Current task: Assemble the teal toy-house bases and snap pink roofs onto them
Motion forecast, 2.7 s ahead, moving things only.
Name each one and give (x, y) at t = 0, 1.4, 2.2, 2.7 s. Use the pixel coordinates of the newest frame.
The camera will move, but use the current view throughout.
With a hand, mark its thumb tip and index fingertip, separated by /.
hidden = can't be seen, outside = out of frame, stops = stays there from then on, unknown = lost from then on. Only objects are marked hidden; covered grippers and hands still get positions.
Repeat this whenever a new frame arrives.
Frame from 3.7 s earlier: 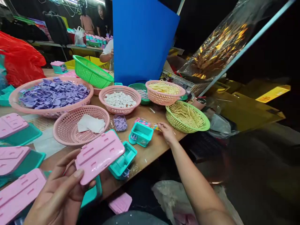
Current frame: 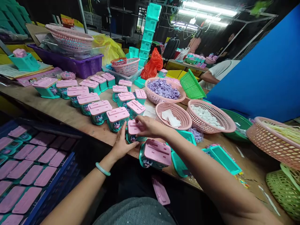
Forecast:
pink toy-house roof: (135, 127) (140, 122) (137, 131) (159, 112)
teal toy-house base: (134, 137) (140, 132) (137, 140) (141, 134)
left hand: (137, 140)/(128, 121) (143, 137)/(132, 121) (139, 145)/(136, 123) (140, 145)/(134, 125)
right hand: (137, 134)/(134, 123) (144, 131)/(138, 119) (138, 138)/(130, 121) (159, 119)/(153, 104)

